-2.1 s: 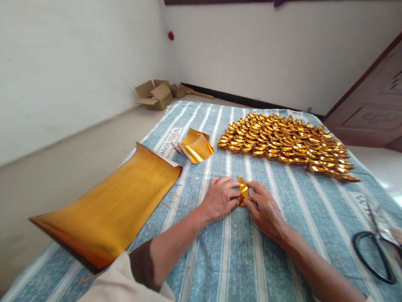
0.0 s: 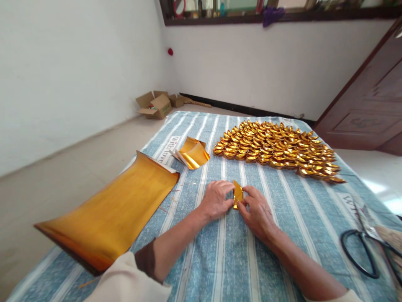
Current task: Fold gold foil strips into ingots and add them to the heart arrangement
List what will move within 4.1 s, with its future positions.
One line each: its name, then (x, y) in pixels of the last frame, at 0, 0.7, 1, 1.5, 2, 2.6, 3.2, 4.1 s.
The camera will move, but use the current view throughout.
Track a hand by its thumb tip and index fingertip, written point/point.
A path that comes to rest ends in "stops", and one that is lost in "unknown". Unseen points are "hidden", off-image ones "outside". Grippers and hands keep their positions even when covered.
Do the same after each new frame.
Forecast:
left hand: (234, 200)/(239, 192) (233, 191)/(233, 195) (234, 193)/(234, 197) (233, 191)/(231, 196) (234, 193)/(233, 196) (236, 196)/(235, 197) (238, 194)/(240, 194) (238, 200)/(242, 202)
right hand: (241, 202)/(241, 210) (238, 203)/(238, 208) (238, 204)/(237, 208) (241, 200)/(242, 206) (243, 199)/(243, 207) (240, 202)/(239, 207) (238, 202)/(238, 193) (241, 201)/(237, 204)

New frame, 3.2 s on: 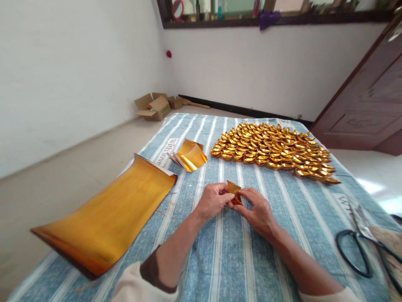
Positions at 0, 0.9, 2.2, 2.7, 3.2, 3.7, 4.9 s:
small folded gold foil piece: (234, 192) (237, 201) (235, 214) (235, 216) (234, 216) (233, 210) (233, 206)
left hand: (235, 197)/(237, 196) (235, 203)/(239, 204) (234, 218)/(238, 216) (233, 217)/(239, 212) (233, 219)/(239, 216) (232, 220)/(238, 217) (234, 215)/(238, 215)
right hand: (235, 204)/(235, 195) (238, 203)/(234, 206) (237, 226)/(233, 218) (238, 223)/(233, 220) (238, 223)/(234, 222) (237, 216)/(234, 219) (237, 212)/(236, 216)

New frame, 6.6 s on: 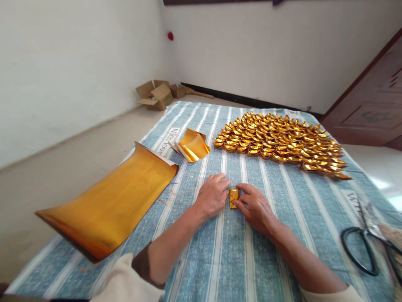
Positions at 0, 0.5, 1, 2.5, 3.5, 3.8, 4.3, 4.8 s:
small folded gold foil piece: (234, 199) (233, 198) (233, 196) (234, 193) (234, 193) (235, 192) (236, 191) (237, 189)
left hand: (226, 193)/(233, 188) (229, 193)/(235, 194) (229, 192)/(230, 187) (233, 192)/(233, 189) (233, 189)/(233, 187) stops
right hand: (236, 201)/(237, 206) (235, 201)/(234, 204) (238, 198)/(239, 205) (240, 194)/(243, 203) (237, 196)/(235, 201) (237, 195)/(237, 200) (237, 195)/(239, 190) (238, 193)/(240, 190)

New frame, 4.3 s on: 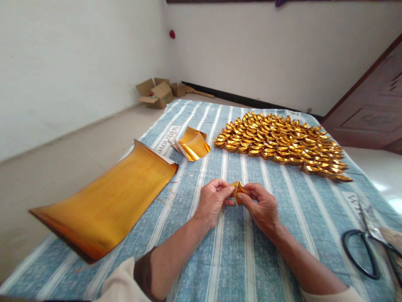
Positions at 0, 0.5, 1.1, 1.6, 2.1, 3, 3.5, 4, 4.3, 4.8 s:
left hand: (236, 188)/(229, 189) (236, 189)/(236, 191) (240, 192)/(239, 191) (241, 193)/(240, 195) (236, 189)/(233, 192) (238, 192)/(236, 194) (240, 195)/(237, 198) (237, 193)/(235, 193) (238, 194)/(238, 192) (238, 192)/(241, 194)

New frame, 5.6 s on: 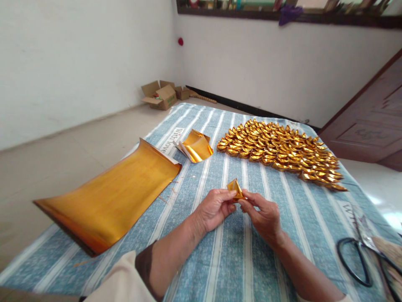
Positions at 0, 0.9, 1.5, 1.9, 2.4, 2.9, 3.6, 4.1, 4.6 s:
left hand: (239, 193)/(240, 194) (240, 195)/(240, 197) (241, 195)/(239, 198) (241, 195)/(239, 198) (240, 194)/(242, 195) (239, 193)/(243, 193) (237, 187)/(242, 189) (230, 184)/(236, 186) (237, 194)/(241, 189)
right hand: (241, 201)/(239, 193) (240, 204)/(234, 194) (240, 204)/(235, 190) (240, 204)/(235, 190) (243, 201)/(237, 197) (244, 201)/(239, 203) (245, 197)/(241, 197) (248, 198)/(240, 193) (244, 199)/(242, 191)

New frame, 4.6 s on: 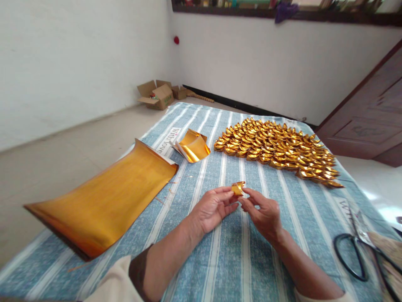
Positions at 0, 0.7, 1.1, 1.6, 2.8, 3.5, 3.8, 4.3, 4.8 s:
right hand: (241, 198)/(239, 190) (242, 201)/(235, 191) (242, 201)/(237, 193) (243, 200)/(237, 197) (241, 197)/(238, 198) (243, 196)/(240, 197) (243, 199)/(236, 191) (242, 199)/(235, 192) (241, 198)/(240, 187)

